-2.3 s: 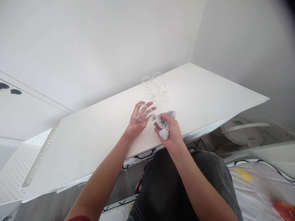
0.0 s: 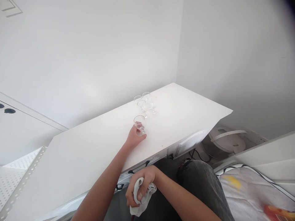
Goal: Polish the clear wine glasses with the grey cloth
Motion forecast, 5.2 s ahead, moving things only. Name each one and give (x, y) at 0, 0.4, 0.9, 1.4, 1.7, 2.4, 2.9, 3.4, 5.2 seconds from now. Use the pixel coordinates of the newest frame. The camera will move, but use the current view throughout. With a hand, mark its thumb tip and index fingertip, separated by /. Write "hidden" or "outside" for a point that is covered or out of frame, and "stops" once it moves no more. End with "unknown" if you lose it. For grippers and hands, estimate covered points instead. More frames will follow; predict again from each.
clear wine glass: (140, 124) (141, 124) (152, 118) (158, 111) stops
right hand: (142, 208)/(142, 206) (146, 207)/(140, 204) (149, 211)/(138, 209) (149, 212)/(139, 210) (149, 212)/(140, 208) (143, 211)/(137, 207) (143, 212)/(139, 207) (143, 209)/(139, 205) (141, 208)/(138, 201)

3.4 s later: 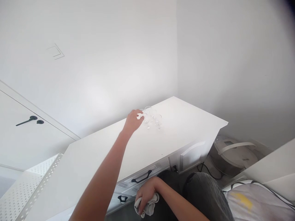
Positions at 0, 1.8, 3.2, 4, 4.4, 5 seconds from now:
grey cloth: (147, 206) (147, 201) hidden (148, 199) stops
clear wine glass: (158, 121) (158, 121) (150, 126) (116, 146) (101, 154) (95, 157)
clear wine glass: (145, 120) (145, 120) (143, 126) (108, 148) (91, 158) (85, 162)
clear wine glass: (141, 115) hidden hidden (101, 144) (85, 154) (79, 157)
clear wine glass: (148, 111) hidden hidden (109, 136) (93, 143) (87, 145)
clear wine glass: (152, 115) hidden hidden (113, 141) (98, 149) (93, 151)
left hand: (142, 117)/(143, 114) (159, 114)/(153, 114) (146, 126)/(147, 123) (110, 146)/(111, 141) (93, 154)/(94, 150) (85, 157)/(88, 150)

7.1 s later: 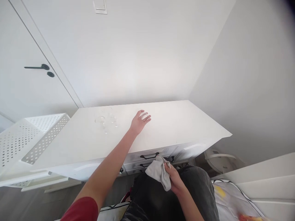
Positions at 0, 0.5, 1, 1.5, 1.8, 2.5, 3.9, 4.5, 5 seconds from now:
grey cloth: (159, 171) (168, 115) (154, 116) (157, 114) (156, 114) (161, 113) (166, 112) (162, 113) (162, 114)
clear wine glass: (142, 117) (147, 111) (149, 112) (150, 111) (151, 111) (155, 112) (159, 111) (157, 112) (156, 114)
left hand: (141, 111)/(143, 112) (148, 107)/(149, 108) (150, 107)/(151, 109) (151, 107)/(153, 108) (155, 109)/(153, 107) (157, 111)/(157, 108) (159, 114)/(159, 114) (149, 109)/(153, 111) (148, 109)/(151, 112)
right hand: (165, 162)/(160, 158) (170, 114)/(172, 114) (152, 113)/(153, 105) (156, 110)/(156, 106) (157, 110)/(156, 105) (161, 107)/(161, 106) (168, 107)/(169, 107) (162, 111)/(167, 113) (162, 113)/(164, 110)

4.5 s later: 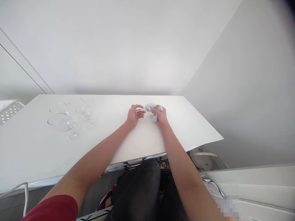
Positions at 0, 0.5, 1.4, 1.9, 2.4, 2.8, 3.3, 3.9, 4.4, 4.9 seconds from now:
clear wine glass: (147, 109) (146, 111) (153, 113) (151, 107) (152, 111) (153, 110) (152, 111) (155, 112) (153, 113) (150, 111)
left hand: (137, 105)/(142, 107) (136, 105)/(139, 109) (152, 113)/(150, 116) (148, 109)/(148, 113) (150, 111)/(149, 115) (150, 115)/(149, 117) (149, 115)/(148, 119) (151, 115)/(152, 118) (150, 119)/(147, 122) (150, 115)/(147, 119)
right hand: (153, 108)/(159, 112) (153, 112)/(156, 108) (166, 103)/(156, 101) (161, 104)/(154, 105) (155, 107)/(153, 109) (154, 108)/(158, 106) (151, 108)/(154, 106) (161, 104)/(158, 106) (157, 105)/(158, 107) (150, 107)/(154, 103)

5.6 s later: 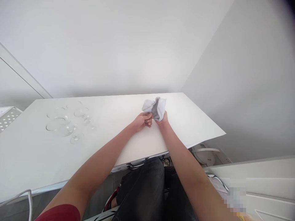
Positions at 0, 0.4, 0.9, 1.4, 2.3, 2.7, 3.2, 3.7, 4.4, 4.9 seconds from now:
grey cloth: (155, 108) (155, 110) (148, 109) (147, 113) (144, 120) (143, 118) (145, 122) (146, 123) (145, 114) (144, 106)
clear wine glass: (154, 112) (154, 113) (149, 110) (147, 106) (142, 112) (141, 111) (140, 112) (140, 112) (136, 109) (131, 105)
left hand: (154, 114)/(152, 119) (153, 116)/(151, 121) (153, 115)/(151, 119) (138, 104)/(143, 104) (148, 113)/(146, 109) (146, 112)/(145, 107) (146, 110)/(146, 109) (145, 108)/(145, 110) (137, 102)/(139, 105) (133, 101)/(132, 101)
right hand: (158, 104)/(156, 108) (160, 104)/(157, 108) (148, 110)/(150, 110) unknown

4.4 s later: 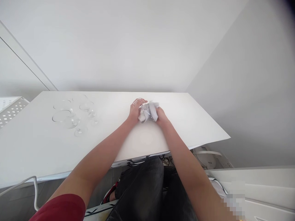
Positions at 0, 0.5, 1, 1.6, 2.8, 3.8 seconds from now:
grey cloth: (149, 112) (148, 104) (149, 108) (167, 104) (158, 109) (158, 108)
clear wine glass: (141, 106) (135, 102) (137, 102) (151, 108) (146, 109) (146, 109)
left hand: (142, 99)/(144, 102) (138, 97)/(137, 98) (139, 98)/(137, 96) (156, 111)/(151, 106) (147, 104)/(144, 108) (145, 102)/(144, 108)
right hand: (152, 107)/(152, 108) (156, 102)/(152, 102) (150, 103)/(149, 103) (163, 100)/(165, 100) (159, 103)/(158, 109) (160, 102)/(159, 110)

